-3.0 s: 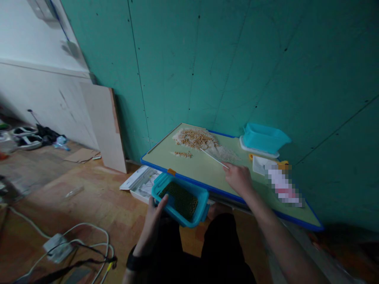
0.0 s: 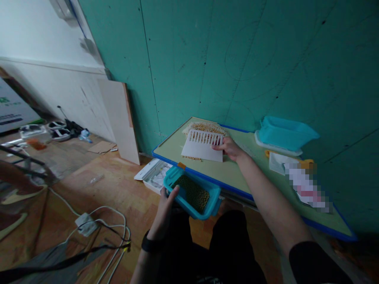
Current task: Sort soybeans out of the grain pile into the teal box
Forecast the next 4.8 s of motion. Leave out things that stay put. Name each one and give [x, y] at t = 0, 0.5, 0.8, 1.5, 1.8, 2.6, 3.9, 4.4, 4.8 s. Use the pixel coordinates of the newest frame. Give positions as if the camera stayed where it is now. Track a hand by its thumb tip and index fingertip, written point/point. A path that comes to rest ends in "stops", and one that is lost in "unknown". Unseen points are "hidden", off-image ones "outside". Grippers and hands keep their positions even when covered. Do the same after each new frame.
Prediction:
teal plastic box with soybeans: [192, 193] [193, 193] [193, 193] [192, 193] [192, 192] [194, 192] [184, 188] stops
white slotted plastic scraper: [203, 146] [215, 148] [219, 152] [218, 155] [218, 155] [217, 157] [212, 154] stops
left hand: [179, 183]/[175, 181] [179, 184]/[173, 180] [178, 184]/[173, 181] [178, 184]/[173, 182] [178, 184]/[173, 182] [178, 183]/[174, 181] [169, 180]/[167, 181] stops
right hand: [210, 149]/[209, 142] [222, 152]/[223, 147] [225, 156]/[227, 150] [225, 158]/[226, 151] [225, 158]/[226, 151] [225, 160]/[226, 155] [218, 157]/[221, 153] [218, 157]/[219, 154] [216, 160]/[218, 154]

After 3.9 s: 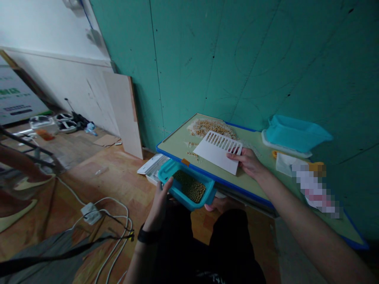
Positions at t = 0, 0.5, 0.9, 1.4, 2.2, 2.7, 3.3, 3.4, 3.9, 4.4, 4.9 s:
white slotted plastic scraper: [218, 152] [217, 152] [215, 153] [214, 154] [218, 157] [217, 157] [216, 154] [216, 154] [215, 151] [192, 174] [212, 180]
right hand: [225, 155]/[227, 151] [224, 155]/[225, 152] [222, 158]/[224, 153] [220, 159]/[223, 155] [225, 160]/[226, 156] [224, 162]/[226, 157] [223, 158]/[225, 156] [222, 157]/[225, 155] [218, 157]/[222, 157] [212, 183]/[197, 178] [227, 184]/[215, 180]

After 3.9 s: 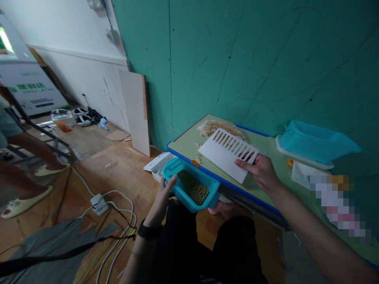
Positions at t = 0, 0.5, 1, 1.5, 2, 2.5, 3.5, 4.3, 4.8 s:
white slotted plastic scraper: [228, 155] [204, 176] [225, 185] [222, 166] [216, 164] [214, 166] [215, 160] [216, 163] [192, 168]
right hand: [232, 161]/[235, 161] [224, 188]/[209, 181] [241, 191]/[228, 186] [231, 173]/[229, 177] [224, 171]/[221, 173] [223, 172]/[219, 173] [223, 167]/[220, 168] [224, 166]/[222, 168] [212, 180]/[198, 174]

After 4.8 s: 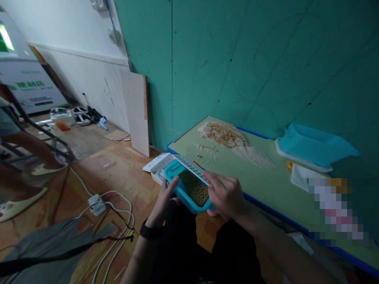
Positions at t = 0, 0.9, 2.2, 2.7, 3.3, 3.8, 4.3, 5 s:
teal plastic box with soybeans: [191, 187] [193, 186] [192, 185] [189, 183] [189, 183] [194, 194] [198, 191] [199, 190]
white slotted plastic scraper: [192, 170] [232, 155] [214, 151] [207, 150] [204, 159] [190, 159] [215, 165] [262, 157]
left hand: [180, 175]/[176, 172] [181, 175]/[177, 172] [178, 174]/[176, 171] [174, 171]/[172, 170] [173, 171]/[173, 171] [185, 179]/[178, 176] stops
right hand: [213, 181]/[199, 175] [239, 163]/[238, 167] [220, 157]/[222, 164] [213, 156]/[215, 161] [210, 165]/[208, 167] [204, 173]/[193, 163] [234, 181]/[220, 170] [266, 164]/[264, 165]

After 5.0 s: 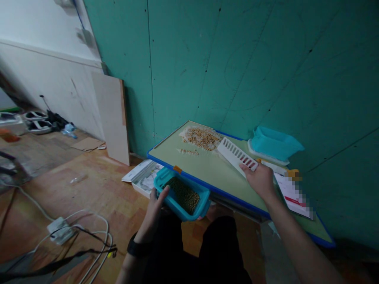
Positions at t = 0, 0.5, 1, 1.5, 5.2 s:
white slotted plastic scraper: [236, 157] [209, 145] [206, 147] [204, 149] [213, 163]
right hand: [239, 163]/[238, 164] [213, 148]/[215, 145] [211, 149]/[214, 146] [208, 150]/[212, 146] [218, 165]/[223, 162]

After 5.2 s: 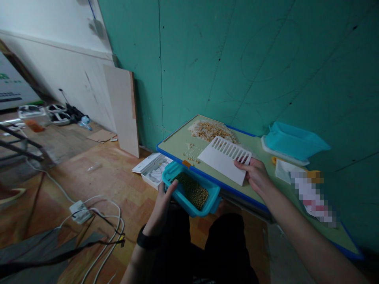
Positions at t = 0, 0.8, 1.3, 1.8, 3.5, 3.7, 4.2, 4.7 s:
teal plastic box with soybeans: hidden [191, 189] [191, 189] [184, 187] [184, 196] [186, 196] [188, 190] [189, 189]
white slotted plastic scraper: [224, 159] [219, 161] [216, 161] [210, 154] [175, 163] [171, 158] [197, 162] [208, 163]
right hand: [230, 162]/[235, 159] [226, 164]/[229, 162] [223, 163]/[227, 161] [214, 155]/[219, 153] [188, 175]/[176, 168] [184, 170]/[174, 162] [214, 176]/[200, 167] [227, 179]/[214, 168]

